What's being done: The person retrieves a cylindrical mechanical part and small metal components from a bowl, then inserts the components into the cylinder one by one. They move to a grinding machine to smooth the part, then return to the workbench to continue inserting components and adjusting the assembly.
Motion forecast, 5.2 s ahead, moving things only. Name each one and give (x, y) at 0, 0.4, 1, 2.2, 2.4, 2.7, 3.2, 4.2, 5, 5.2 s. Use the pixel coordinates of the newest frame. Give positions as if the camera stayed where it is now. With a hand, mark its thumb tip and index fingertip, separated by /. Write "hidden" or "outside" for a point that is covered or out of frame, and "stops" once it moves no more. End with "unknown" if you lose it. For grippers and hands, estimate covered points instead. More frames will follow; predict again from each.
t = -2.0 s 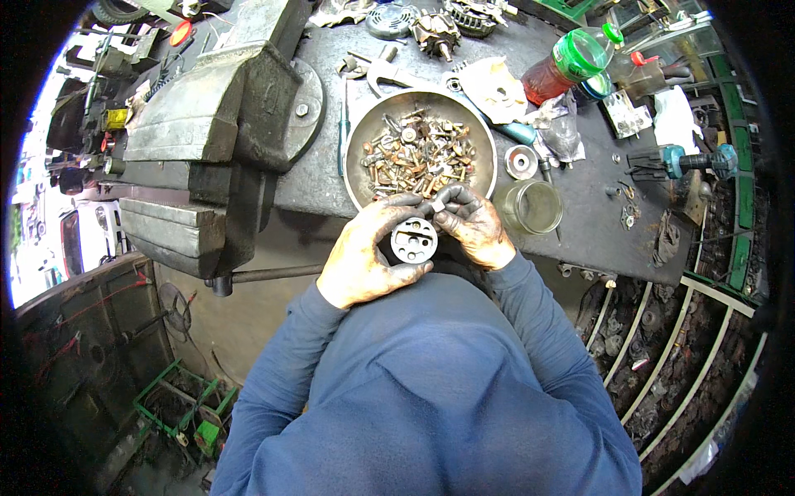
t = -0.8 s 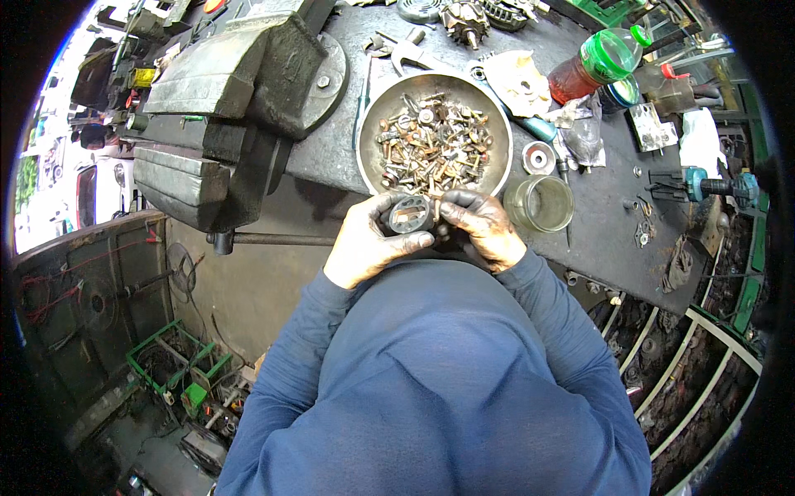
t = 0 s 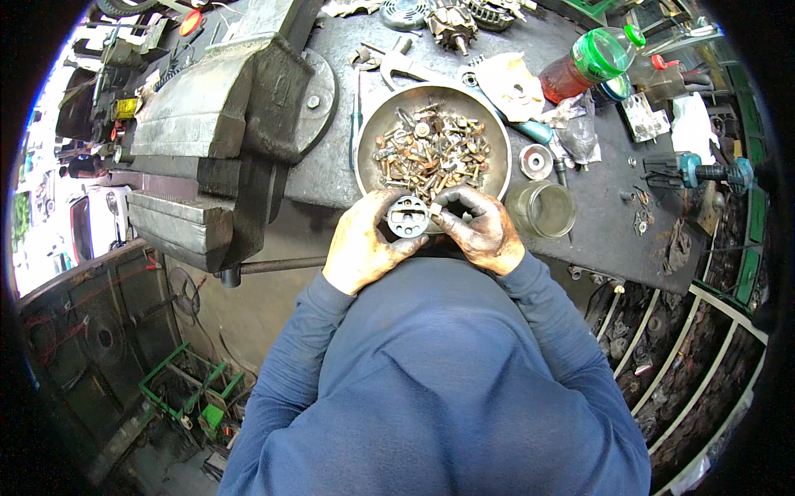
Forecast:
black cylindrical cap with holes: (407, 217) (405, 212) (408, 214) (418, 219) (423, 222) (423, 220) (424, 220) (419, 218) (413, 207) (410, 207)
square-headed copper bolt: (435, 210) (432, 207) (440, 208) (434, 217) (431, 221) (442, 219) (441, 222) (429, 219) (422, 205) (420, 204)
left hand: (418, 240)/(404, 195) (412, 235)/(400, 192) (415, 233)/(404, 190) (426, 239)/(418, 194) (423, 240)/(419, 195) (434, 242)/(423, 194) (436, 244)/(422, 194) (438, 248)/(418, 195) (436, 234)/(410, 184) (431, 233)/(411, 188)
right hand: (437, 217)/(435, 206) (438, 211)/(437, 200) (438, 213)/(434, 204) (439, 230)/(439, 216) (441, 236)/(441, 219) (450, 227)/(448, 207) (449, 231)/(446, 212) (432, 232)/(431, 220) (426, 225)/(427, 213) (425, 226)/(423, 212)

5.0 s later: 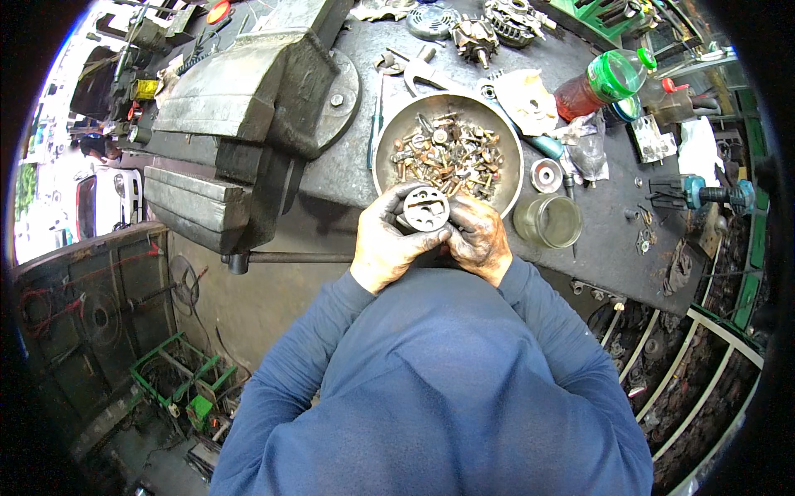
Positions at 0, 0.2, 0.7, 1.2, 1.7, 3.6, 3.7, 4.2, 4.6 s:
black cylindrical cap with holes: (426, 210) (423, 210) (434, 210) (422, 217) (424, 221) (423, 223) (425, 220) (428, 211) (434, 230)
square-headed copper bolt: (435, 208) (432, 208) (443, 207) (432, 217) (434, 220) (433, 221) (435, 219) (439, 209) (443, 226)
left hand: (447, 237)/(425, 187) (442, 236)/(424, 192) (451, 234)/(430, 192) (442, 246)/(425, 193) (442, 248)/(426, 196) (443, 248)/(427, 197) (446, 245)/(428, 197) (451, 236)/(431, 187) (461, 252)/(430, 205)
right hand: (437, 228)/(439, 217) (435, 230)/(435, 217) (434, 229)/(422, 210) (435, 232)/(434, 220) (436, 234)/(434, 222) (440, 236)/(437, 220) (440, 235)/(437, 217) (442, 224)/(439, 209) (444, 239)/(443, 227)

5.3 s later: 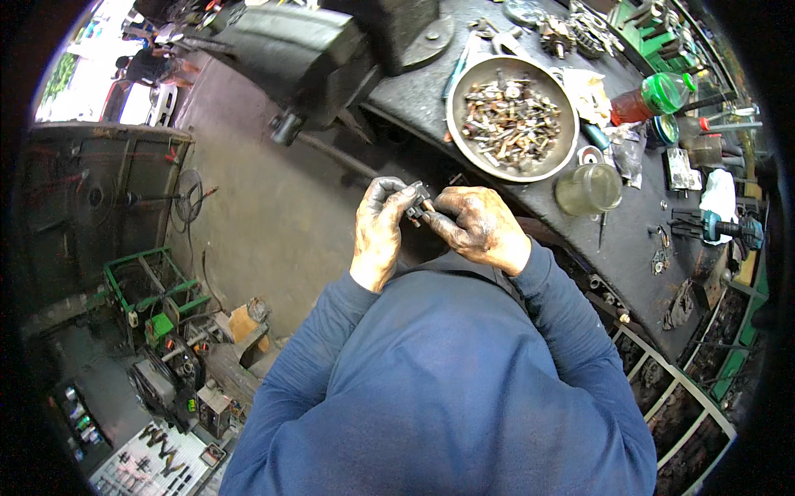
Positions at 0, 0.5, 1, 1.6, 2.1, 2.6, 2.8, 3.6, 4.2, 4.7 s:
black cylindrical cap with holes: (416, 203) (277, 257) (248, 217) (191, 127) (144, 103) (138, 68) (146, 50) outside outside outside
square-headed copper bolt: (427, 206) (287, 256) hidden hidden (148, 97) (151, 61) (152, 51) outside outside outside
left hand: (407, 190)/(410, 188) (273, 245)/(280, 249) (239, 210)/(250, 208) (192, 129)/(194, 124) (145, 103)/(138, 99) (141, 68)/(136, 64) (147, 51)/(145, 46) outside outside outside
right hand: (431, 247)/(433, 219) (340, 273)/(348, 262) (284, 225)/(291, 220) (197, 131)/(204, 132) (147, 93)/(150, 104) (138, 65)/(143, 66) (150, 49)/(155, 47) outside outside outside

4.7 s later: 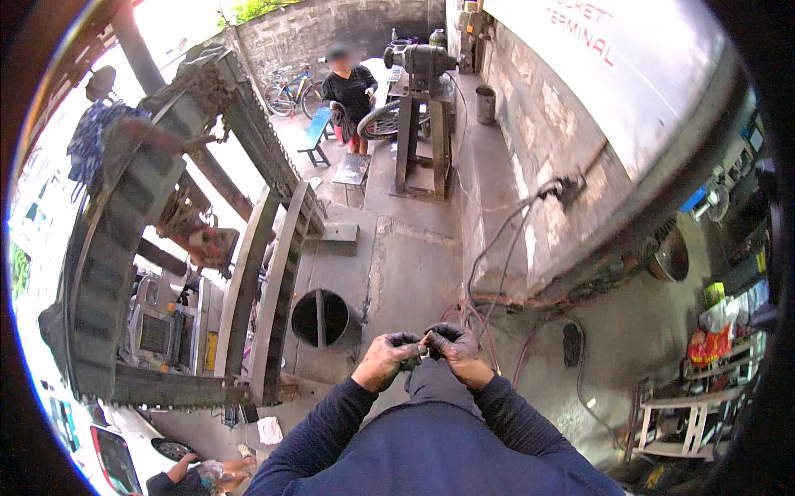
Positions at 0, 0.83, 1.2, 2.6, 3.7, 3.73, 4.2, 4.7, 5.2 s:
black cylindrical cap with holes: (411, 356) (376, 110) (383, 97) hidden hidden hidden hidden (390, 95) (386, 88)
square-headed copper bolt: (425, 340) (388, 104) (395, 94) (395, 91) (396, 76) (395, 76) (390, 82) (399, 96) (393, 89)
left hand: (421, 345)/(425, 348) (384, 104)/(384, 109) (392, 94)/(392, 96) (391, 86)/(395, 92) (391, 73)/(393, 79) (390, 73)/(393, 78) (387, 81)/(389, 84) (393, 88)/(394, 94) (390, 86)/(389, 86)
right hand: (429, 331)/(423, 332) (424, 125)/(428, 119) (413, 108)/(420, 97) (397, 93)/(393, 96) (396, 79)/(394, 79) (396, 78)/(394, 79) (390, 83)/(391, 83) (399, 103)/(400, 103) (393, 94)/(394, 94)

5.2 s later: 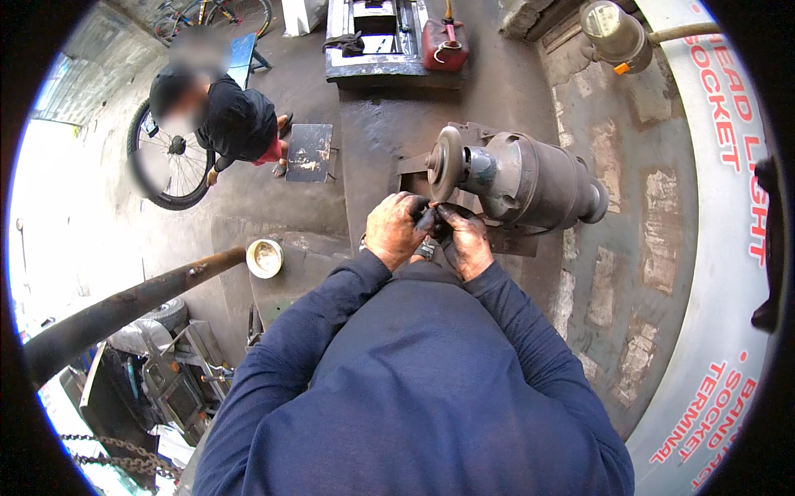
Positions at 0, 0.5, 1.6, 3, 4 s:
black cylindrical cap with holes: (422, 218) (414, 232) (414, 219) (369, 231) (432, 424)
square-headed copper bolt: (434, 206) (432, 208) (430, 209) (377, 199) (418, 407)
left hand: (431, 214)/(424, 203) (424, 221)/(424, 221) (422, 219)/(417, 207) (367, 212)/(379, 211) (448, 420)/(409, 418)
right hand: (433, 221)/(430, 203) (438, 211)/(425, 214) (432, 216)/(424, 213) (493, 244)/(493, 241) (424, 408)/(412, 407)

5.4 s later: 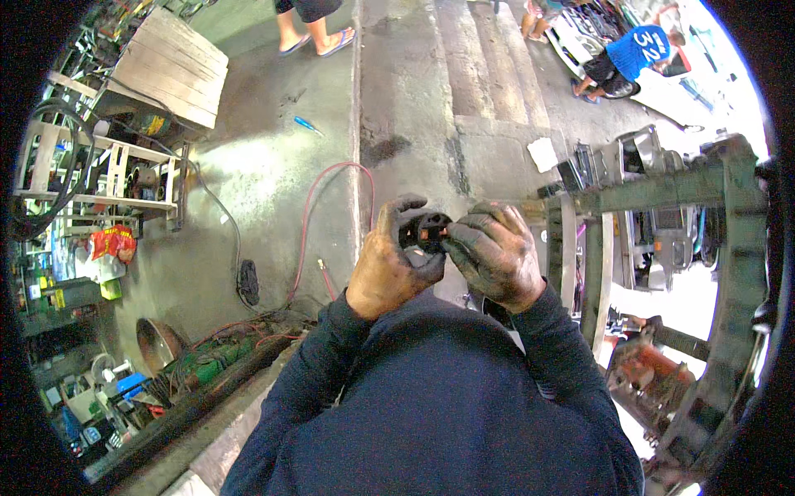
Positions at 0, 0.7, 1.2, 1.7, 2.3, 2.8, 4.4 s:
black cylindrical cap with holes: (429, 232) (341, 32) outside outside outside (147, 10) (109, 50)
square-headed copper bolt: (442, 232) (354, 37) outside outside outside (146, 9) (104, 52)
left hand: (439, 254)/(419, 202) (349, 32)/(319, 18) outside outside outside (141, 15)/(144, 13) (108, 50)/(108, 54)
right hand: (456, 249)/(450, 229) (362, 45)/(349, 34) outside outside outside (159, 5)/(161, 8) (102, 52)/(103, 55)

